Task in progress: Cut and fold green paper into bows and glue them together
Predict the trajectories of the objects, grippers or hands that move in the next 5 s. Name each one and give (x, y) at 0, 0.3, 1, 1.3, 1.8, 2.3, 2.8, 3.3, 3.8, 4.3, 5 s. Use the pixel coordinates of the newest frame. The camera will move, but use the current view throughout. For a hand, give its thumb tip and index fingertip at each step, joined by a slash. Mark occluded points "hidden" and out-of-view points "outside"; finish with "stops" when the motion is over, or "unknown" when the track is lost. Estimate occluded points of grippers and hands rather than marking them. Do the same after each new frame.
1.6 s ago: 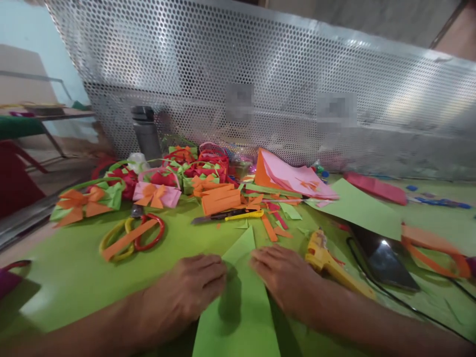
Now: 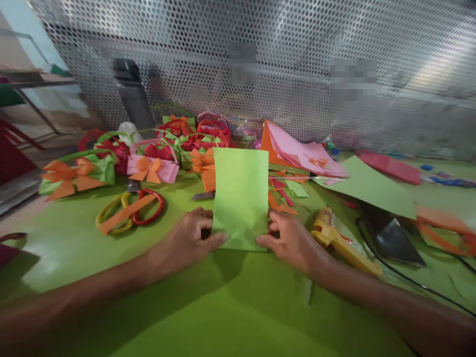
right hand: (259, 238)/(270, 236) (257, 236)/(258, 217) (261, 232)/(261, 200) (260, 232)/(261, 200) (262, 233)/(261, 200) (263, 232)/(260, 203) (262, 233)/(260, 204) (263, 236)/(261, 202) (264, 234)/(259, 201) (266, 235)/(262, 198) (263, 259)/(253, 256)

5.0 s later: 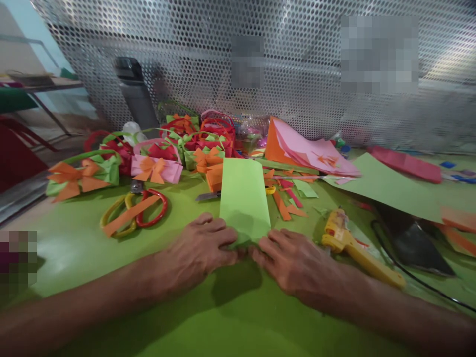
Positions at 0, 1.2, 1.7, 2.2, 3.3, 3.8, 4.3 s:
right hand: (271, 264)/(260, 260) (285, 273)/(291, 282) (286, 272)/(295, 284) (281, 270)/(273, 271) (281, 277)/(286, 278) (284, 276)/(286, 275) (271, 263)/(276, 274)

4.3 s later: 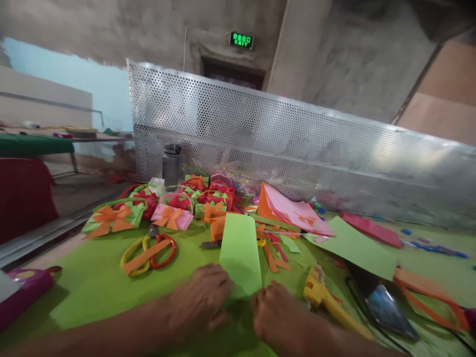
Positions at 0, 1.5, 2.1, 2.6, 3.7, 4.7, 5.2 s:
light green paper sheet: (240, 253) (249, 232) (248, 234) (254, 231) (254, 239) (252, 232) (235, 195)
left hand: (230, 314)/(230, 300) (241, 233)/(239, 248) (251, 256)/(252, 265) (236, 222)/(237, 232) (249, 241)/(251, 241) (253, 248)/(253, 249) (237, 212)/(239, 210)
right hand: (264, 317)/(268, 329) (276, 248)/(270, 255) (270, 258)/(264, 272) (283, 243)/(277, 251) (278, 252)/(269, 256) (330, 290)/(335, 294) (280, 260)/(284, 264)

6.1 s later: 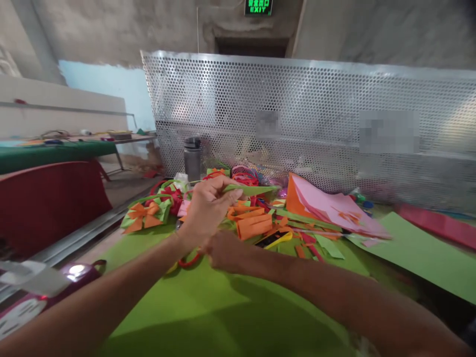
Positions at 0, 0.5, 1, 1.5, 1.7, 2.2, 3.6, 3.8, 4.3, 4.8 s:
light green paper sheet: (247, 188) (242, 184) (239, 179) (253, 186) (252, 185) (243, 186) (265, 213) (264, 216) (269, 216) (269, 214)
scissors with yellow and red handles: (186, 261) (198, 264) (195, 264) (200, 264) (203, 263) (285, 298) (348, 297) (344, 298) (345, 304) (345, 307)
left hand: (245, 192)/(244, 191) (241, 188)/(241, 189) (243, 188)/(244, 186) (248, 189)/(244, 185) (244, 184)/(240, 180) (233, 177)/(226, 176) (240, 208)/(241, 206) (243, 217)/(244, 213) (254, 225)/(254, 223) (256, 225)/(255, 224)
right hand: (206, 257)/(202, 257) (204, 259)/(203, 259) (193, 258)/(200, 247) (207, 275)/(200, 250) (206, 279)/(204, 244) (300, 350)/(270, 303) (356, 340)/(318, 296) (348, 334)/(315, 298) (353, 344)/(312, 301) (364, 343)/(313, 309)

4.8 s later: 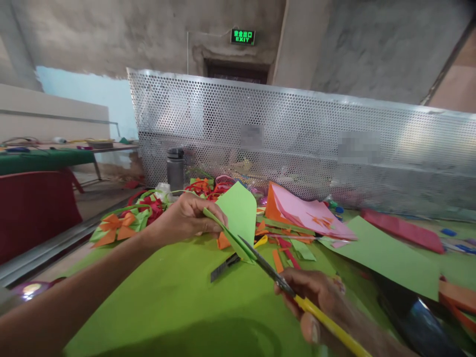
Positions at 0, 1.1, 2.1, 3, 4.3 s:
light green paper sheet: (237, 218) (237, 217) (243, 224) (249, 230) (249, 235)
scissors with yellow and red handles: (297, 297) (294, 299) (294, 305) stops
left hand: (224, 229)/(225, 228) (224, 232)/(225, 232) (232, 243)/(233, 242) (236, 248)/(239, 251) (244, 248)/(243, 249)
right hand: (305, 324)/(276, 306) (284, 311)/(277, 305) (298, 318)/(285, 313) (276, 339)/(283, 315) (274, 314)/(287, 319)

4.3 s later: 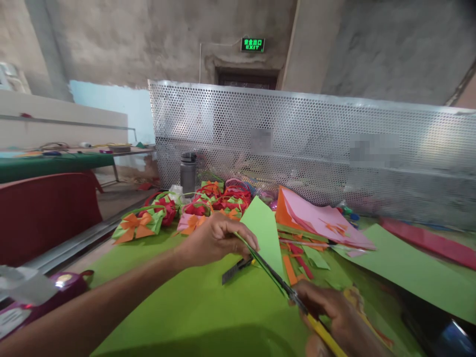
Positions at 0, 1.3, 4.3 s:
light green paper sheet: (263, 238) (266, 242) (272, 256)
scissors with yellow and red handles: (306, 313) (303, 299) (303, 309)
left hand: (258, 251)/(257, 252) (260, 237)/(249, 235) (265, 248)/(250, 260)
right hand: (289, 321)/(301, 327) (284, 322)/(300, 307) (300, 320)/(289, 317)

